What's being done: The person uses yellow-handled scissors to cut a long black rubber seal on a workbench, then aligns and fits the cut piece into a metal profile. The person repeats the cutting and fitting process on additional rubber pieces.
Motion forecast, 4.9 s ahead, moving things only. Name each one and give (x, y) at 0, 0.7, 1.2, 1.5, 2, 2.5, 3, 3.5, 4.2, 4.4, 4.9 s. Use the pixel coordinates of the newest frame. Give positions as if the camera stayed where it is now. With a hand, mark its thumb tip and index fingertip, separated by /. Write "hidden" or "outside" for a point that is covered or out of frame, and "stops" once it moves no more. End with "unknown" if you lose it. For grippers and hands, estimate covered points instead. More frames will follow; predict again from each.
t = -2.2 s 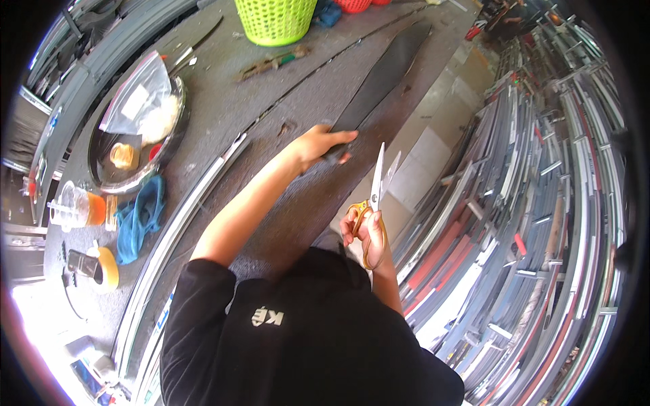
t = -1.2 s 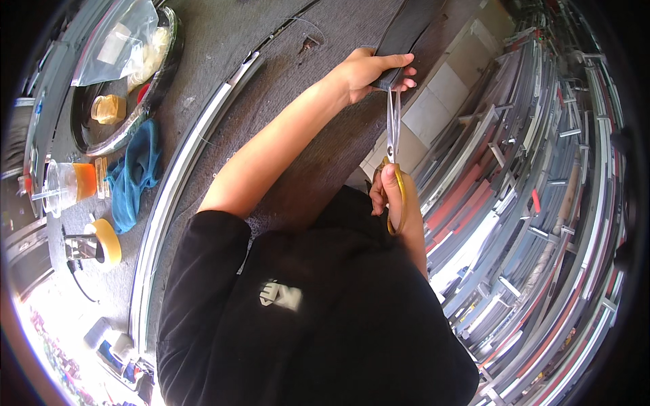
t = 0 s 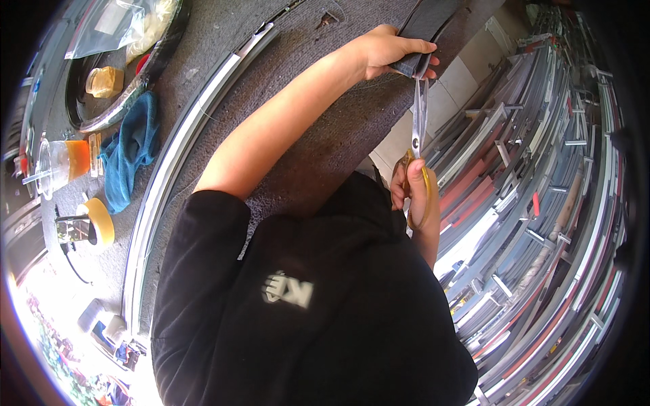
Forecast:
yellow-handled scissors: (417, 148) (409, 151) (411, 150) (419, 148) (416, 150) (422, 144) (422, 142) (408, 144) (407, 146) (401, 155) (406, 144)
long black rubber strip bundle: (427, 22) (420, 24) (419, 29) (420, 31) (419, 30) (422, 30) (419, 29) (417, 31) stops
left hand: (436, 47)/(424, 49) (433, 59)/(420, 54) (432, 64)/(426, 62) (428, 62)/(423, 61) (426, 55)/(423, 56) (429, 62)/(407, 49) (427, 66)/(396, 44) (421, 69)/(401, 53) (417, 69)/(399, 58) (420, 63)/(412, 63) (420, 64)/(415, 65)
right hand: (416, 155)/(402, 183) (412, 157)/(394, 186) (420, 159)/(387, 183) (434, 156)/(393, 180) (431, 161)/(394, 184) (443, 151)/(400, 177) (450, 154)/(410, 184) (431, 149)/(390, 178) (427, 149)/(389, 180) (426, 155)/(382, 190) (436, 148)/(385, 180)

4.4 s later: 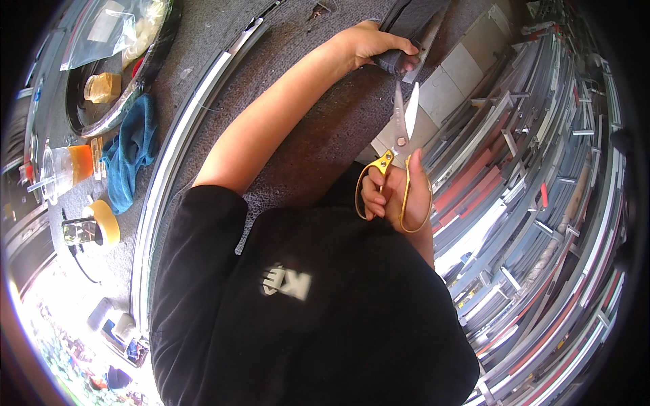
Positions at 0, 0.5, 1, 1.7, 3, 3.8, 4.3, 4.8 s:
yellow-handled scissors: (400, 145) (405, 134) (406, 129) (395, 127) (398, 118) (399, 116) (392, 124) (410, 89)
long black rubber strip bundle: (408, 18) (411, 21) (413, 24) (419, 21) (412, 21) (414, 24) outside outside
left hand: (418, 50)/(410, 51) (418, 51)/(414, 52) (418, 57)/(400, 45) (416, 62)/(404, 52) (405, 59)/(396, 47) (408, 61)/(397, 49) (395, 38)/(396, 42) (368, 24)/(376, 31)
right hand: (427, 145)/(382, 182) (437, 138)/(384, 172) (436, 130)/(380, 163) (407, 122)/(363, 147) (416, 118)/(367, 142) (415, 116)/(374, 141) (429, 144)/(365, 164) (450, 92)/(411, 129)

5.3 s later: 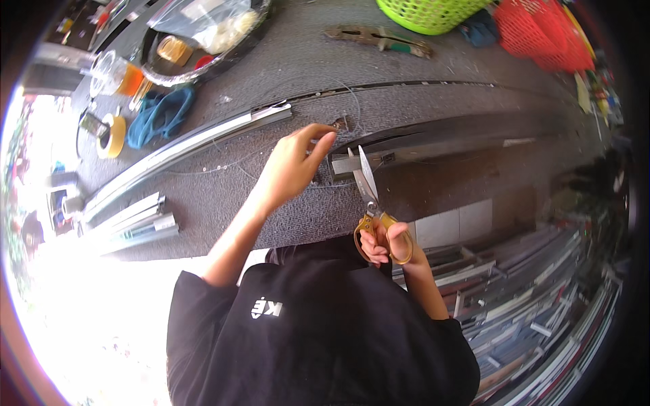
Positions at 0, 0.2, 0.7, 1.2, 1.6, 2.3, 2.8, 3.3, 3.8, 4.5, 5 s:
yellow-handled scissors: (373, 209) (374, 209) (363, 203) (365, 207) (419, 195) (441, 191) (435, 179) (435, 142) (443, 176) (356, 271) (346, 262)
long black rubber strip bundle: (452, 137) (452, 137) (442, 136) (442, 140) (449, 141) (449, 141) (433, 135) (449, 119) (471, 134) (437, 144) (420, 143)
left hand: (332, 140)/(330, 137) (329, 168)/(323, 174) (335, 182)/(332, 189) (339, 191)/(334, 200) (256, 276)/(257, 282) (338, 138)/(337, 133) (339, 115)/(335, 109) (358, 142)/(355, 109) (376, 168)/(390, 148) (370, 196)/(389, 190) (364, 197)/(379, 190)
right hand: (409, 224)/(371, 244) (402, 228)/(377, 245) (358, 213)/(363, 239) (355, 219)/(369, 239) (393, 205)/(398, 225) (419, 193)/(409, 219) (395, 163)/(399, 169) (388, 124)/(395, 131) (411, 160)/(405, 166) (353, 276)/(336, 297) (357, 271)/(326, 287)

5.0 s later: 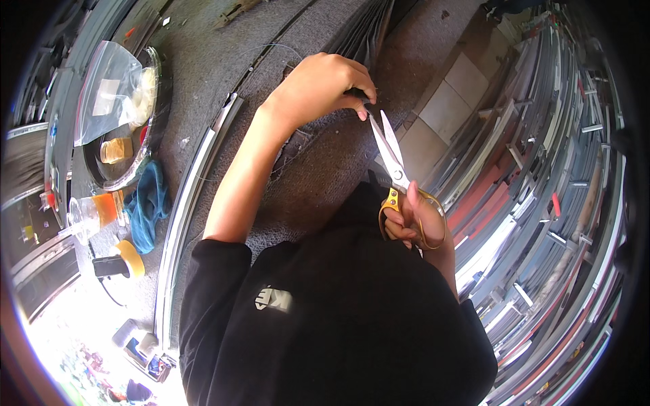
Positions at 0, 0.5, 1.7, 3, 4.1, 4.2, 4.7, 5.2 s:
yellow-handled scissors: (398, 179) (388, 179) (363, 164) (346, 127) (351, 112) (352, 109) (353, 91) (346, 93)
long black rubber strip bundle: (364, 36) (368, 31) (361, 37) (372, 7) (371, 9) (373, 4) (383, 3) outside
left hand: (362, 112)/(368, 96) (357, 104)/(360, 95) (332, 112)/(333, 104) (333, 108)/(326, 100) (294, 61)/(295, 54) (293, 62)/(295, 54) (300, 79)/(297, 72) (296, 75)/(299, 89)
right hand: (414, 177)/(401, 217) (408, 171)/(392, 221) (383, 158)/(341, 205) (371, 121)/(332, 163) (378, 105)/(376, 158) (379, 100)/(379, 154) (372, 78)/(382, 126) (352, 95)/(375, 126)

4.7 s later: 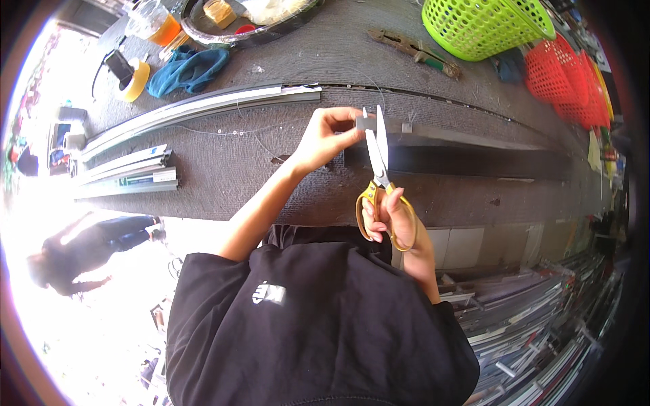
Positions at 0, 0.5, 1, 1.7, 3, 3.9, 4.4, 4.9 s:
yellow-handled scissors: (381, 180) (375, 175) (372, 174) (412, 138) (379, 48) stops
long black rubber strip bundle: (467, 157) (477, 156) (472, 147) (466, 150) (474, 159) (492, 164) (506, 166) (486, 157)
thin translucent string: (249, 130) (249, 130) (249, 130) (249, 130) (256, 144) (236, 136) (310, 115) (249, 146)
left hand: (365, 131)/(370, 125) (366, 128)/(357, 137) (360, 130)/(355, 144) (297, 130)/(299, 140) (320, 212)/(323, 189) (254, 188)/(265, 191) (254, 105)/(285, 110) (102, 121)/(109, 121)
right hand: (400, 187)/(370, 216) (377, 180)/(366, 210) (358, 177)/(361, 206) (386, 144)/(400, 173) (410, 164)/(416, 136) (420, 168)/(426, 142) (430, 173)/(432, 144) (404, 170)/(426, 138)

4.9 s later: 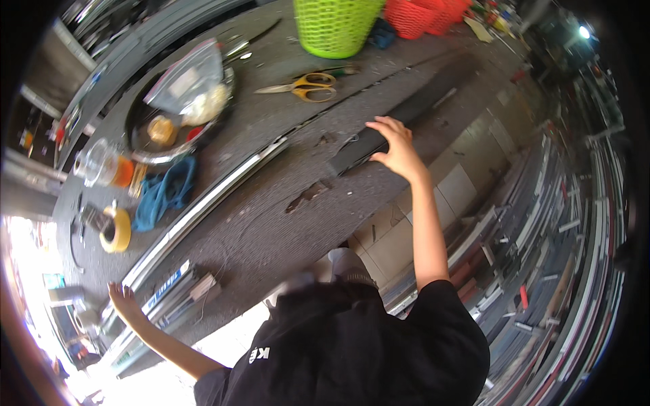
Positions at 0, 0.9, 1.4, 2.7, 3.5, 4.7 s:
long black rubber strip bundle: (414, 107) (392, 105) (392, 105) (369, 133) stops
thin translucent string: (249, 231) hidden hidden (491, 68) hidden hidden
left hand: (106, 281)/(112, 279) (451, 107)/(451, 97) (452, 82)/(450, 73) (466, 86)/(458, 73) (440, 97)/(431, 86) (180, 317)/(195, 334)
right hand: (373, 157)/(369, 124) (491, 134)/(489, 132) (476, 78)/(476, 70) (486, 71)/(487, 71) (462, 59)/(459, 58) (387, 92)/(384, 95)

